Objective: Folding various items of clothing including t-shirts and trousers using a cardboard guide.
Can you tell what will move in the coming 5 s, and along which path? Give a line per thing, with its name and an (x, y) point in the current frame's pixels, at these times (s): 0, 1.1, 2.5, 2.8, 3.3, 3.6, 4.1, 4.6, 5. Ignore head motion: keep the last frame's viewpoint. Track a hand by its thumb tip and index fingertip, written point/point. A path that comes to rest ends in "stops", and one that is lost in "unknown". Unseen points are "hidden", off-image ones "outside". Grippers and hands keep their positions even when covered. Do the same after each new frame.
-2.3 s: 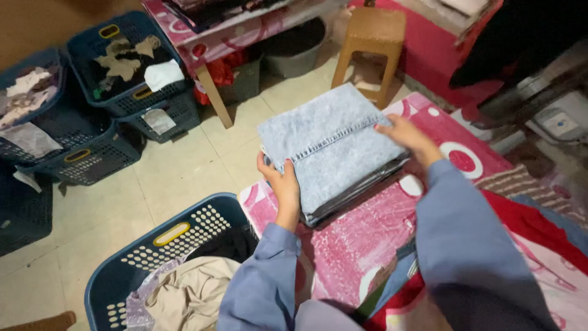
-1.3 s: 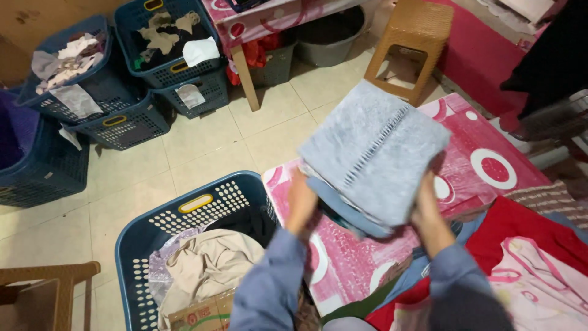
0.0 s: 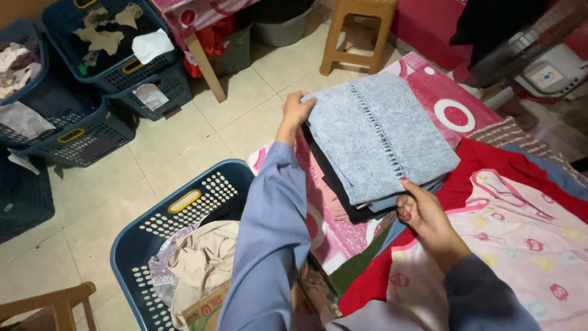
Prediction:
stack of folded clothes with light denim on top: (379, 143) (368, 142) (362, 146) (367, 147) (360, 135) (356, 139) (363, 138) (357, 140) (355, 143)
left hand: (315, 98)/(309, 96) (372, 84)/(358, 78) (355, 82)/(353, 62) (347, 110)/(350, 88) (311, 114)/(285, 89) (316, 122)/(318, 104) (315, 151)/(290, 123) (355, 161)/(354, 134) (338, 170)/(327, 151)
right hand: (406, 182)/(402, 190) (392, 139)/(402, 120) (331, 237)/(343, 183) (374, 219)/(360, 191) (418, 116)/(420, 95) (404, 139)/(401, 118) (412, 128)/(417, 133) (390, 126)/(393, 109) (579, 288)/outside

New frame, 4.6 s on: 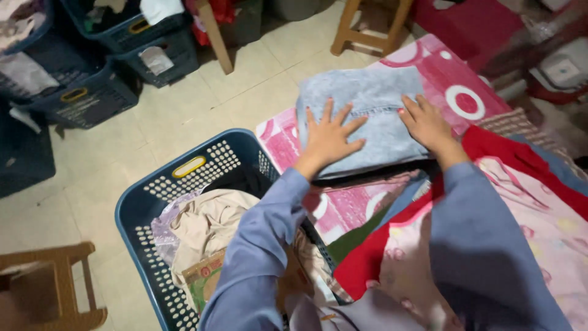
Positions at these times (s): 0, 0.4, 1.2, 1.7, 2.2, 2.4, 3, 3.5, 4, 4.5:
pink bunny-print shirt: (524, 239) (524, 239) (533, 318) (532, 313) (538, 285) (529, 276) (550, 291) (558, 314) (536, 317) (534, 311)
left hand: (364, 144)/(365, 118) (347, 150)/(339, 130) (332, 253)/(332, 240) (450, 187)/(438, 174) (498, 105)/(488, 103) (496, 108)/(489, 102) (461, 208)/(465, 183) (399, 235)/(387, 226) (385, 245)/(368, 228) (390, 249)/(381, 230)
right hand: (402, 114)/(406, 97) (565, 287)/(583, 272) outside outside outside outside outside outside outside outside

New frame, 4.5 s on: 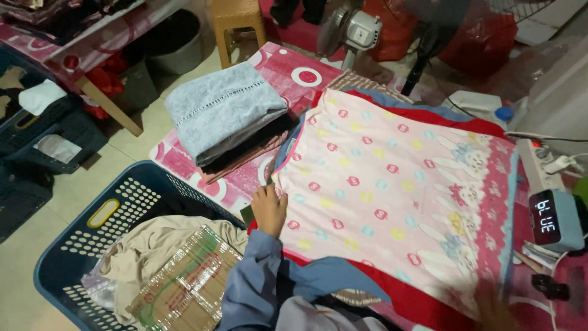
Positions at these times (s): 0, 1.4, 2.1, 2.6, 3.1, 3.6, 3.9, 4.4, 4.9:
pink bunny-print shirt: (390, 188) (384, 173) (366, 162) (370, 157) (398, 170) (390, 176) (387, 183) (388, 191) (388, 191)
cardboard folding guide: (186, 283) (186, 283) (186, 283) (186, 283) (186, 283) (186, 283) (186, 283) (192, 290) (194, 271)
left hand: (286, 196)/(274, 184) (310, 112)/(301, 102) (310, 114)/(305, 106) (309, 113)/(303, 106) (335, 131)/(325, 113) (300, 184)/(288, 168) (280, 217)/(268, 198) (209, 286)/(209, 291) (177, 313)/outside
right hand: (465, 300)/(465, 276) (356, 103)/(365, 93) (342, 97)/(344, 95) (353, 89)/(361, 73) (466, 187)/(482, 170) (475, 254)/(484, 237) (477, 269)/(484, 266) (475, 279)/(481, 273) (470, 283)/(476, 277)

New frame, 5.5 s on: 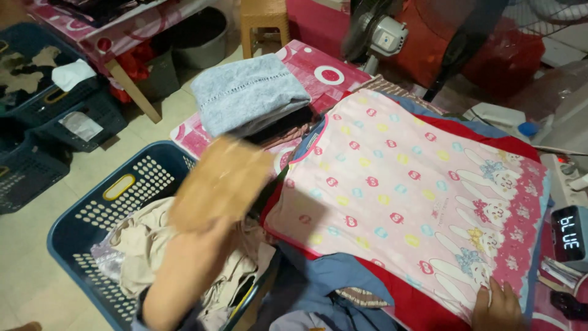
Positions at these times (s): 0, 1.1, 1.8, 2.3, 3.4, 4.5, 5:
pink bunny-print shirt: (404, 193) (404, 193) (404, 193) (404, 193) (404, 193) (419, 187) (398, 219)
cardboard folding guide: (221, 187) (373, 183) (359, 160) (359, 161) (355, 159) (361, 159) (359, 151)
left hand: (228, 241)/(224, 225) (330, 162)/(326, 166) (289, 164)/(286, 160) (285, 166)/(285, 165) (287, 167)/(286, 162) (276, 227)/(270, 224) (272, 223)/(266, 218)
right hand: (483, 292)/(492, 285) (434, 230)/(432, 227) (405, 203)/(406, 191) (406, 210)/(408, 199) (395, 205)/(398, 187) (400, 204)/(404, 187) (406, 199)/(413, 185)

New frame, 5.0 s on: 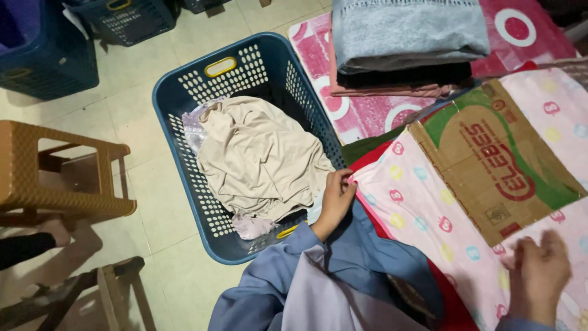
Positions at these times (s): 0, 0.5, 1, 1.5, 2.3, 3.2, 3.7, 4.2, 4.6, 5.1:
pink bunny-print shirt: (496, 253) (506, 252) outside outside outside (585, 243) (575, 236) (571, 229) (576, 221) (572, 221)
left hand: (355, 184)/(351, 175) (359, 180)/(351, 185) (481, 132)/(478, 122) (476, 131)/(479, 118) (464, 149)/(472, 135) (463, 144)/(474, 122) (458, 141)/(469, 120) stops
right hand: (528, 242)/(549, 232) (477, 174)/(494, 142) (486, 169)/(493, 147) (482, 170)/(484, 143) (480, 172)/(480, 142) (525, 322)/(542, 307) outside outside outside outside

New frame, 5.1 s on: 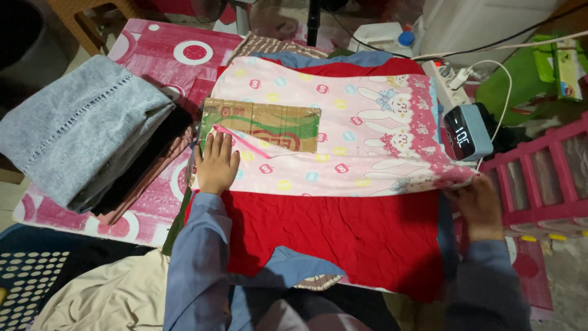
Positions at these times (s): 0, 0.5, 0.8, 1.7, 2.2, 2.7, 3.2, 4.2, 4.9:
pink bunny-print shirt: (331, 133) (335, 133) (333, 132) (330, 132) (331, 134) (330, 132) (331, 133) (338, 113) (333, 130)
right hand: (477, 175)/(464, 172) (486, 160)/(487, 156) (466, 168)/(472, 160) (451, 136)/(455, 131) (447, 197)/(445, 196) (472, 191)/(473, 189) (420, 142)/(422, 136) (279, 80)/(287, 69) (252, 125)/(255, 120)

